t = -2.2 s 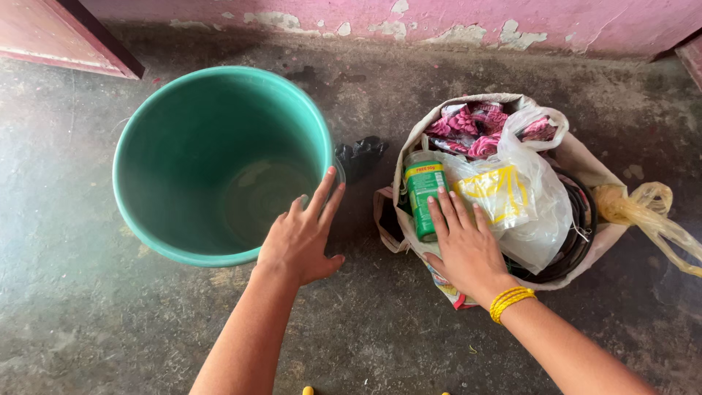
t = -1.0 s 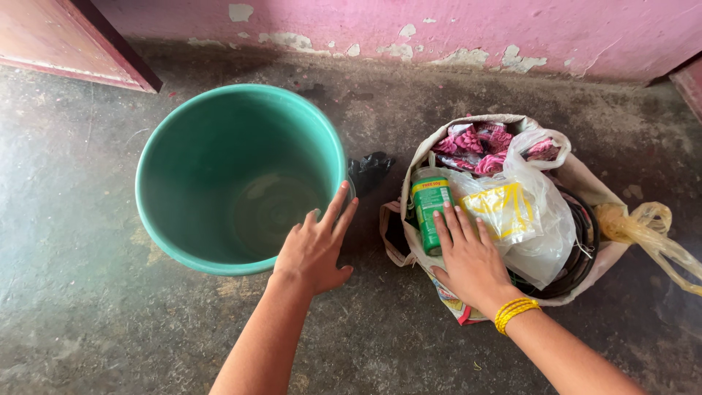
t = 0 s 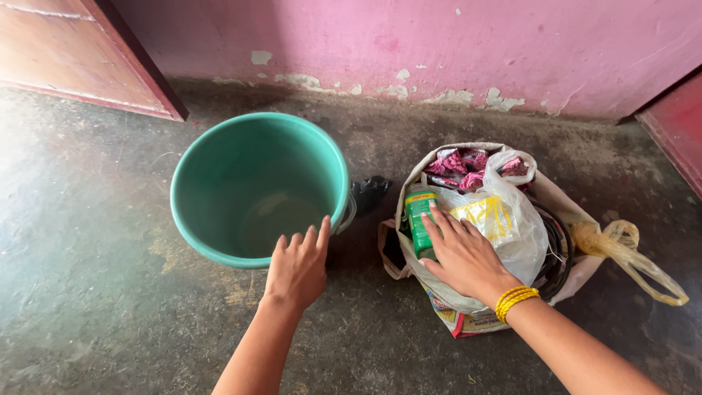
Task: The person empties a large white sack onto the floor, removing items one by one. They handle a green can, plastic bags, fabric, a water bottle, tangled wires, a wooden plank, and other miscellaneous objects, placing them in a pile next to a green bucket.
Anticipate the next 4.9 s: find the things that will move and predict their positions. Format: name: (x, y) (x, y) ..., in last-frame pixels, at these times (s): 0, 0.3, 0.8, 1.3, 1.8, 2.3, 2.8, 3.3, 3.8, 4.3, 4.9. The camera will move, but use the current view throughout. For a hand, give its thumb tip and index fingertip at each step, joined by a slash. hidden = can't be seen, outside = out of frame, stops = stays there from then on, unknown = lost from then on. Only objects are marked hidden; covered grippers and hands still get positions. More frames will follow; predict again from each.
green plastic bucket: (260, 190) (255, 187) (229, 152) (213, 144) (224, 141) stops
green can with yellow stripe: (420, 218) (420, 218) (420, 218) (427, 233) (419, 211) (277, 253) (273, 280) (270, 304) stops
clear pouch with yellow print: (484, 221) (484, 221) (484, 221) (484, 221) (484, 221) (484, 221) (484, 221) (483, 219) (392, 236) (291, 258) (306, 255)
white plastic carrier bag: (520, 227) (520, 227) (520, 227) (520, 227) (520, 227) (520, 227) (520, 227) (520, 227) (520, 227) (486, 233) (367, 286)
left hand: (314, 262)/(323, 216) (284, 263)/(292, 244) (251, 208)/(258, 198) (255, 198)/(261, 178) (413, 242)/(391, 235) (288, 280)/(254, 252) (279, 298)/(250, 276) (288, 319)/(232, 318) (385, 244)/(373, 229) (340, 297)/(318, 230) (356, 260)/(377, 238)
right hand: (425, 260)/(427, 211) (405, 253)/(407, 207) (412, 251)/(409, 218) (436, 264)/(454, 229) (425, 239)/(437, 222) (383, 279)/(380, 247) (405, 286)/(404, 266) (489, 256)/(491, 231) (398, 310)/(388, 284) (500, 247)/(502, 233) (456, 261)/(448, 256)

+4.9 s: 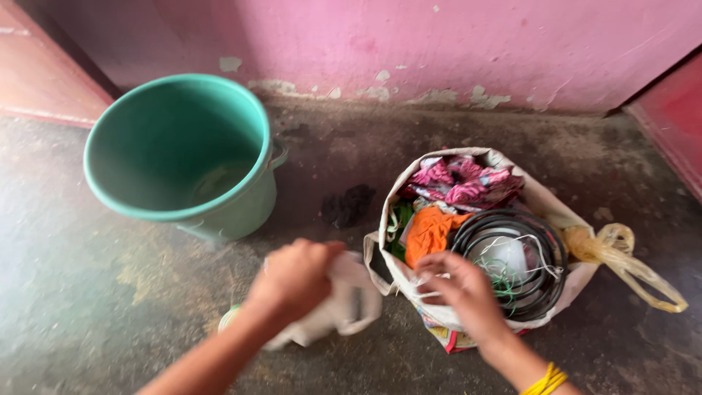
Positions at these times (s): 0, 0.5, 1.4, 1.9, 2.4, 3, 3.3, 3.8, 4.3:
clear pouch with yellow print: (273, 269) (287, 264) stops
white plastic carrier bag: (329, 305) (134, 310) (187, 343) stops
orange cloth: (431, 234) (431, 234) (432, 234) (400, 260) (346, 244) (318, 294) (293, 297) stops
crumpled newspaper: hidden (431, 267) (431, 267) (431, 267) (431, 267) (406, 264) (343, 281) (349, 288) (380, 323)
small paper card and printed wrapper: hidden hidden (419, 216) (419, 216) (419, 216) (419, 216) (419, 216) (411, 222) (390, 227)
left hand: (315, 278)/(340, 251) (207, 322)/(194, 289) (412, 271)/(385, 206) (369, 254)/(382, 234) (348, 237)/(348, 228) (324, 316)/(305, 292) (337, 255)/(345, 256) (355, 264)/(344, 254) (351, 248)/(350, 251)
right hand: (424, 273)/(417, 268) (443, 261)/(438, 250) (468, 238)/(464, 226) (446, 290)/(437, 245) (380, 309)/(351, 299) (423, 286)/(405, 261) (355, 315)/(344, 274) (423, 237)/(413, 224) (414, 270)/(403, 254)

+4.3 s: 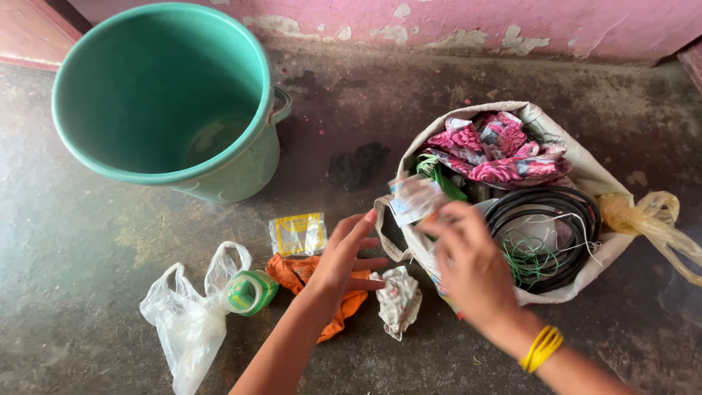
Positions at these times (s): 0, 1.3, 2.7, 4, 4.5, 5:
small paper card and printed wrapper: (417, 200) (337, 276) (291, 285) stops
tangled green wire: (529, 262) (529, 262) (378, 242) (389, 231) stops
thin white wire: (562, 226) (562, 226) (553, 235) (380, 191) stops
black cable coil with red tie: (541, 238) (541, 238) (541, 238) (517, 253) (584, 281) (398, 273)
left hand: (369, 221)/(366, 221) (350, 277)/(338, 221) (375, 256)/(331, 195) (375, 262)/(365, 237) (432, 284)/(409, 219) (343, 242)/(337, 224)
right hand: (440, 247)/(428, 229) (500, 268)/(496, 240) (531, 264)/(535, 241) (553, 264)/(527, 221) (605, 243)/(612, 209) (455, 244)/(449, 219)

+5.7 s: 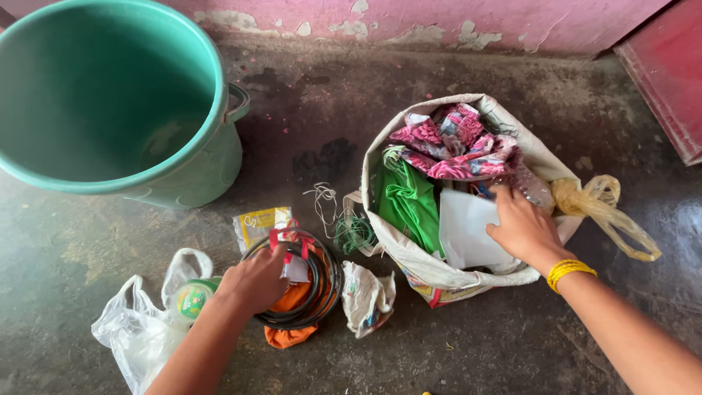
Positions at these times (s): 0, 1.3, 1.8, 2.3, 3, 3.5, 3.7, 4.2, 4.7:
black cable coil with red tie: (296, 280) (340, 310) (340, 310) (340, 310) hidden hidden hidden hidden hidden
translucent white plastic sheet: (472, 230) (325, 228) (340, 234) stops
green cloth bag: (408, 203) (419, 198) (296, 239) (289, 276) (262, 319) stops
pink floral fabric: (454, 144) (454, 144) (454, 144) (463, 138) (341, 217) (265, 258) (271, 265) (273, 253) (273, 253)
green and white wrapper: hidden hidden (386, 187) (386, 187) (386, 187) (386, 187) (386, 187) (385, 185) (398, 177)
left hand: (284, 281)/(278, 253) (349, 248)/(328, 192) (290, 206)/(275, 173) (311, 248)/(299, 213) (350, 217)/(297, 160) (245, 298)/(249, 233) (263, 315)/(265, 249) (316, 272)/(311, 239) (343, 233)/(325, 196)
right hand: (486, 225)/(493, 190) (444, 229)/(451, 218) (378, 275)/(370, 257) (479, 193)/(472, 170) (378, 208)/(380, 203) (452, 222)/(445, 210) (465, 225)/(458, 213) (388, 213)/(387, 193) (428, 192)/(423, 187)

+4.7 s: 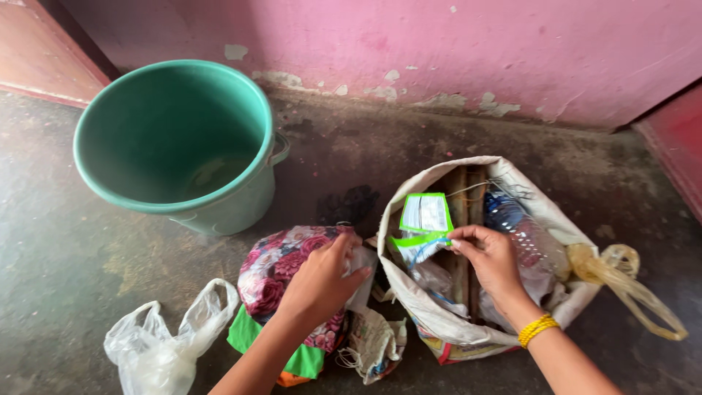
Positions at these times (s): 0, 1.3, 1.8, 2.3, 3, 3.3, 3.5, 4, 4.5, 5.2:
green and white wrapper: (423, 226) (145, 359) stops
colorful yellow and pink wrapper: hidden (452, 227) (403, 248) (178, 333) (210, 324) stops
large clear plastic bag: (437, 280) (437, 280) (437, 280) (437, 280) (494, 260) (458, 270) (368, 292) (151, 275) (155, 295) (155, 295)
white plastic bag with blue string: hidden hidden hidden hidden (483, 338) (483, 338) (483, 338) (429, 268) (463, 256) (260, 282)
left hand: (370, 274)/(356, 239) (306, 284)/(300, 242) (407, 262)/(400, 220) (262, 364)/(251, 297) (413, 316)/(400, 249) (457, 292)/(441, 231) (340, 244)/(338, 208) (235, 353)/(248, 292) (355, 301)/(344, 256) (231, 261)/(238, 234)
right hand: (453, 242)/(449, 237) (465, 253)/(461, 236) (444, 260)/(436, 245) (455, 280)/(451, 265) (532, 276)/(535, 271) (479, 269)/(485, 253) (488, 254)/(476, 229) (466, 268)/(462, 256) (489, 269)/(480, 243) (489, 267)/(473, 244)

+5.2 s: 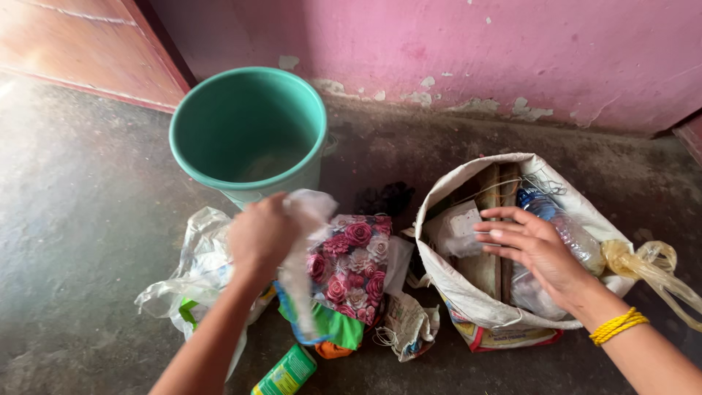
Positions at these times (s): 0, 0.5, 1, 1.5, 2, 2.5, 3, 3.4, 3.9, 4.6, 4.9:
green plastic bucket: (249, 136) (249, 136) (249, 136) (249, 136) (249, 136) (249, 136) (249, 136) (249, 136) (249, 136) (257, 110) (268, 111)
white plastic bag with blue string: (302, 236) (288, 232) (289, 217) stops
small clear pouch with label: (457, 229) (457, 229) (461, 223) (417, 192) (280, 256) (292, 247) (292, 247) (292, 247) (292, 247) (292, 247) hidden
clear water bottle with blue label: (562, 228) (562, 228) (562, 228) (562, 228) (562, 228) (552, 225) (559, 249) (459, 207) (383, 251) (406, 283) (406, 283)
left hand: (282, 215)/(287, 197) (330, 268)/(329, 232) (405, 252)/(397, 209) (394, 191)/(407, 174) (319, 339)/(336, 289) (379, 258)/(383, 241) (396, 259)/(396, 241) (478, 232)/(430, 210) (396, 235)/(344, 198) (283, 184)/(282, 131) (357, 210)/(389, 181)
right hand: (493, 232)/(481, 216) (483, 277)/(478, 262) (494, 248)/(483, 233) (473, 216)/(444, 199) (554, 266)/(552, 253) (541, 251)/(592, 234) (596, 270)/(600, 282) (494, 279)/(487, 261) (462, 262)/(464, 256) (478, 298)/(477, 284) (505, 311)/(515, 299)

